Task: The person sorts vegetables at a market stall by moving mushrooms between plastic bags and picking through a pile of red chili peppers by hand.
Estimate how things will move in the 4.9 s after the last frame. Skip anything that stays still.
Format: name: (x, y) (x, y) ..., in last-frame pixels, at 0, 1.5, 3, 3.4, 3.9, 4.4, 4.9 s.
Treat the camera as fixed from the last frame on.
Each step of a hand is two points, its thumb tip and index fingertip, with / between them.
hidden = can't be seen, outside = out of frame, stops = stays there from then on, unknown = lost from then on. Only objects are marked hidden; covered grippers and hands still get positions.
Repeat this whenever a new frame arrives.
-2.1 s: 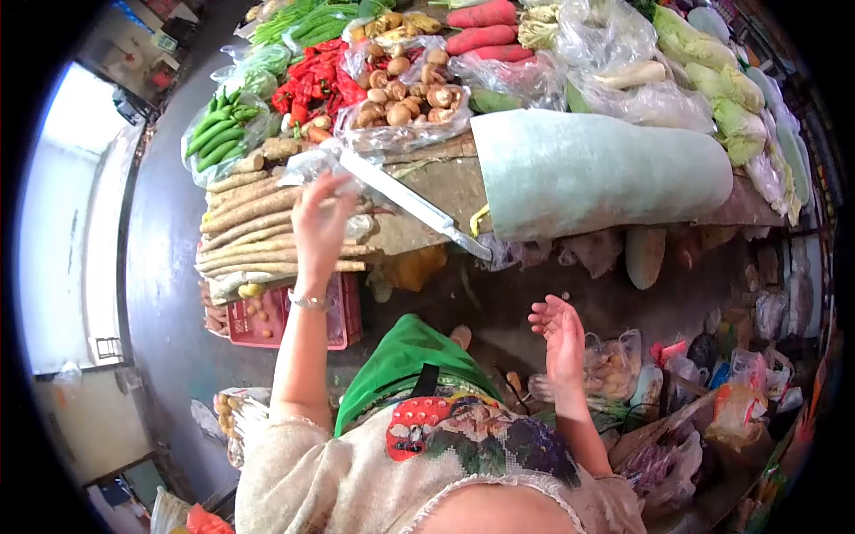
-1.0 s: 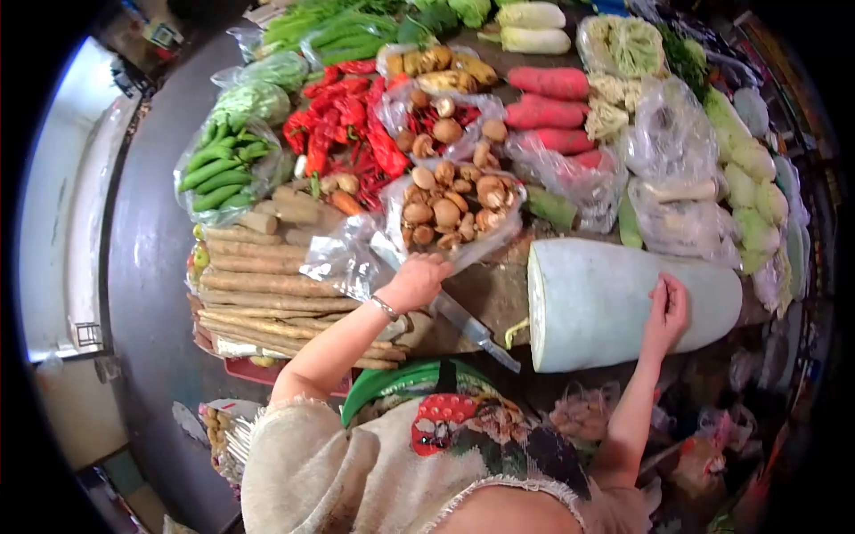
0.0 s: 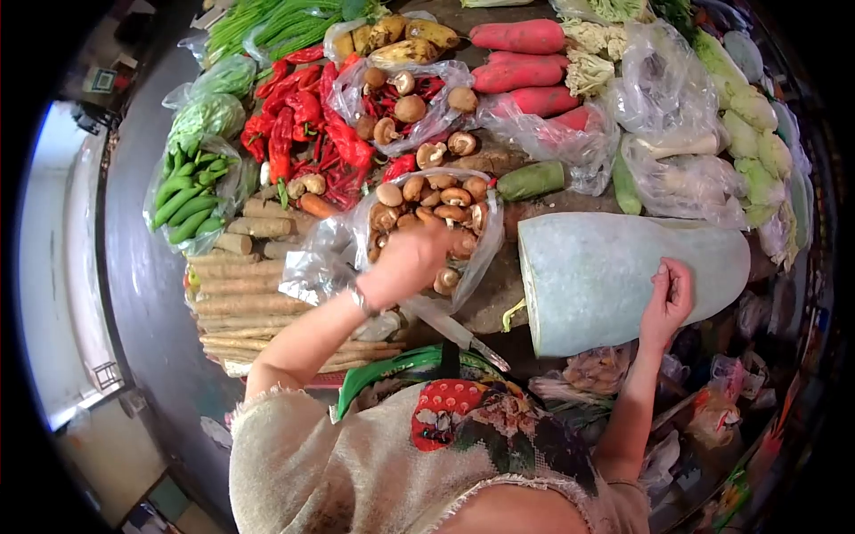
left hand: (437, 253)/(452, 231) (418, 117)/(411, 95) (420, 79)/(405, 67) (408, 154)/(398, 118) (371, 99)/(364, 82) (376, 79)/(362, 66) (411, 233)/(416, 206)

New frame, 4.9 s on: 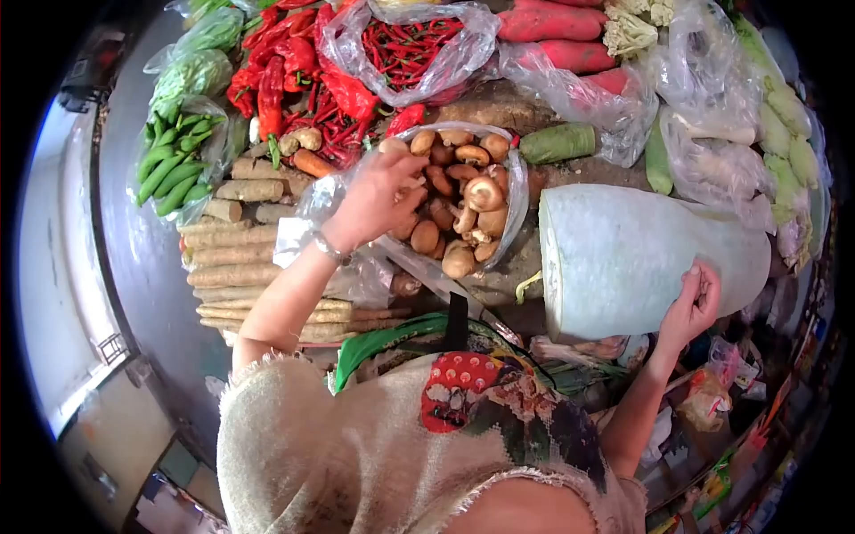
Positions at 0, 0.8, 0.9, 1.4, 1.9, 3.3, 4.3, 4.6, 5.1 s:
clear plastic chili bag: (409, 49) (409, 49) (409, 49) (409, 49) (409, 49) (414, 49) (399, 34) (407, 51) (416, 48)
small brown mushroom: (405, 284) (421, 307) (430, 304) (419, 249) hidden hidden hidden hidden hidden
left hand: (421, 200)/(427, 168) (415, 309)/(420, 299) (421, 307)/(425, 293) (398, 268)/(414, 236) (356, 109)/(321, 92) (361, 64)/(343, 54) (323, 52)/(327, 47) (345, 83)/(333, 76) (337, 47)/(345, 33)
right hand: (696, 270)/(694, 264) (695, 269)/(695, 260) (695, 270)/(695, 261) (694, 267)/(694, 259) (669, 203)/(668, 187) (467, 12)/(460, 17) outside (457, 10)/(460, 11) (489, 2)/(478, 10)

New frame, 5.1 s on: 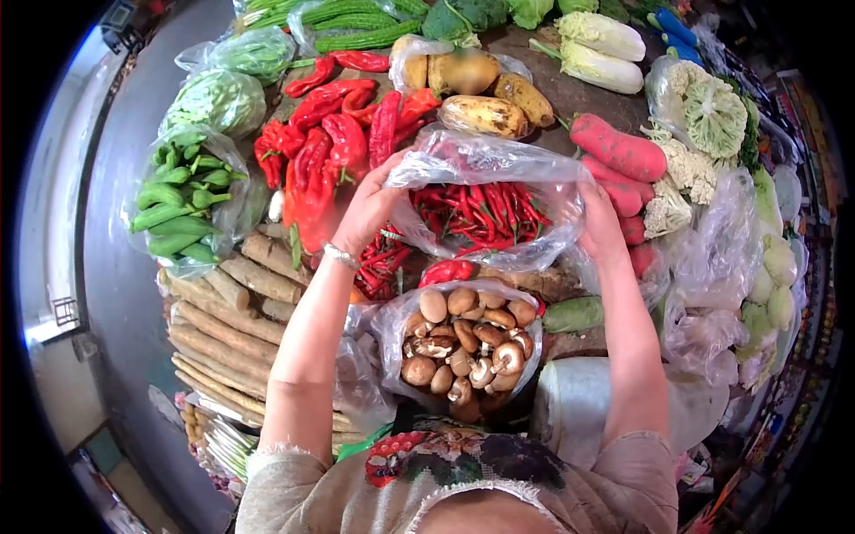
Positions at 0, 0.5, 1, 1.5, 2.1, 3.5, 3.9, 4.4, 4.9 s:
clear plastic chili bag: (484, 200) (472, 195) (471, 199) (458, 201) (463, 206) (535, 196) (484, 211) (488, 209) (650, 198)
batch of thin red chili peppers: (481, 214) (476, 205) (472, 209) (453, 209) (468, 210) (517, 218) (489, 211) (470, 221) (470, 221)
left hand: (408, 177)/(419, 158) (395, 166)/(411, 169) (394, 181)/(411, 181) (376, 184)/(384, 171) (444, 225)/(416, 177) (496, 237)/(469, 166) (329, 274)/(334, 249) (277, 331)/(262, 308) (276, 332)/(264, 315)
right hand: (570, 175)/(556, 179) (547, 135)/(521, 136) (521, 148)/(532, 119) (471, 221)/(464, 189) (511, 198)/(507, 156) (575, 181)/(553, 161) (541, 192)/(545, 167) (562, 169)/(557, 160) (787, 182)/(779, 162)

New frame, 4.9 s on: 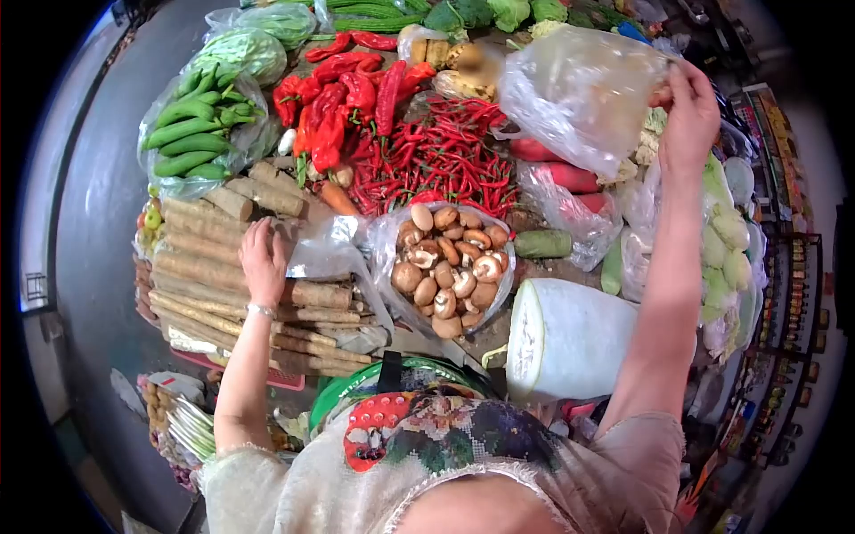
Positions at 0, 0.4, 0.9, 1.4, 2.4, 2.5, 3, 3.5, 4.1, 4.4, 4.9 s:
clear plastic chili bag: (583, 96) (638, 149) (633, 223) (658, 243) stops
right hand: (663, 67)/(658, 60) (712, 122)/(706, 116) (718, 227)/(713, 227) (596, 193)/(590, 165) (455, 112)/(452, 103) (455, 118)/(454, 109) (503, 93)/(494, 86) (422, 165)/(418, 146) (450, 178)/(445, 156) (501, 137)/(502, 119) (489, 147)/(489, 137)

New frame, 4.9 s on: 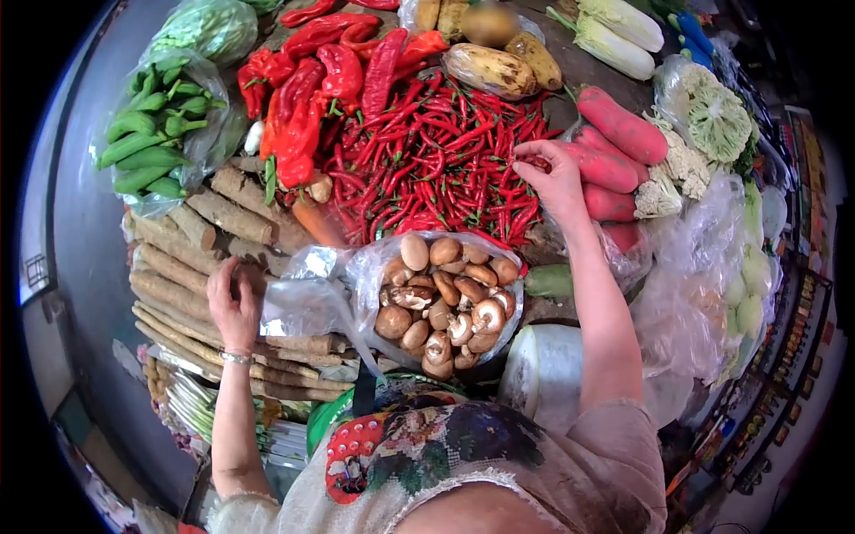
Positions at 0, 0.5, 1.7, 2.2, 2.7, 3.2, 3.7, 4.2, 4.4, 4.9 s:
small handful of red chilies: hidden hidden (561, 149) (564, 160) (567, 172) (569, 184) (502, 174) (491, 211) (500, 212) hidden
right hand: (512, 165)/(514, 150) (399, 179)/(396, 161) (571, 129)/(554, 125) (500, 159)/(500, 160) (509, 185)/(513, 179) (580, 171)/(564, 168) (482, 186)/(482, 173) (484, 217)/(492, 204) (486, 226)/(490, 215) (446, 194)/(459, 192)

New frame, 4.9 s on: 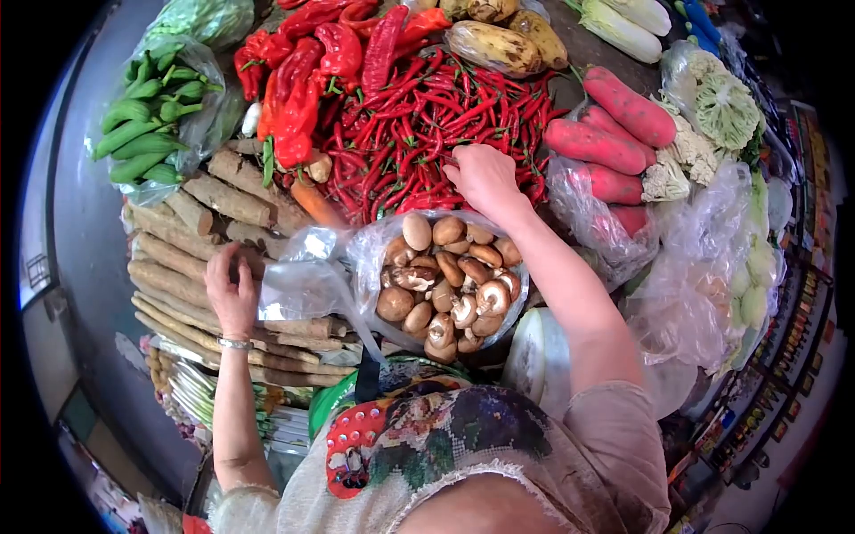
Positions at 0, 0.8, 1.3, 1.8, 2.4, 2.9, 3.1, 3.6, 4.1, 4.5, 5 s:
small handful of red chilies: hidden hidden (514, 124) (528, 114) (545, 102) (537, 126) (550, 126) (563, 126) (580, 127) hidden hidden
right hand: (449, 172)/(463, 170) (430, 178)/(440, 172) (492, 135)/(496, 113) (462, 186)/(458, 150) (536, 113)/(535, 94) (532, 136)/(532, 123) (538, 139)/(534, 131) (523, 105)/(522, 93) (592, 110)/(580, 112) (432, 79)/(423, 69) (529, 128)/(517, 119)

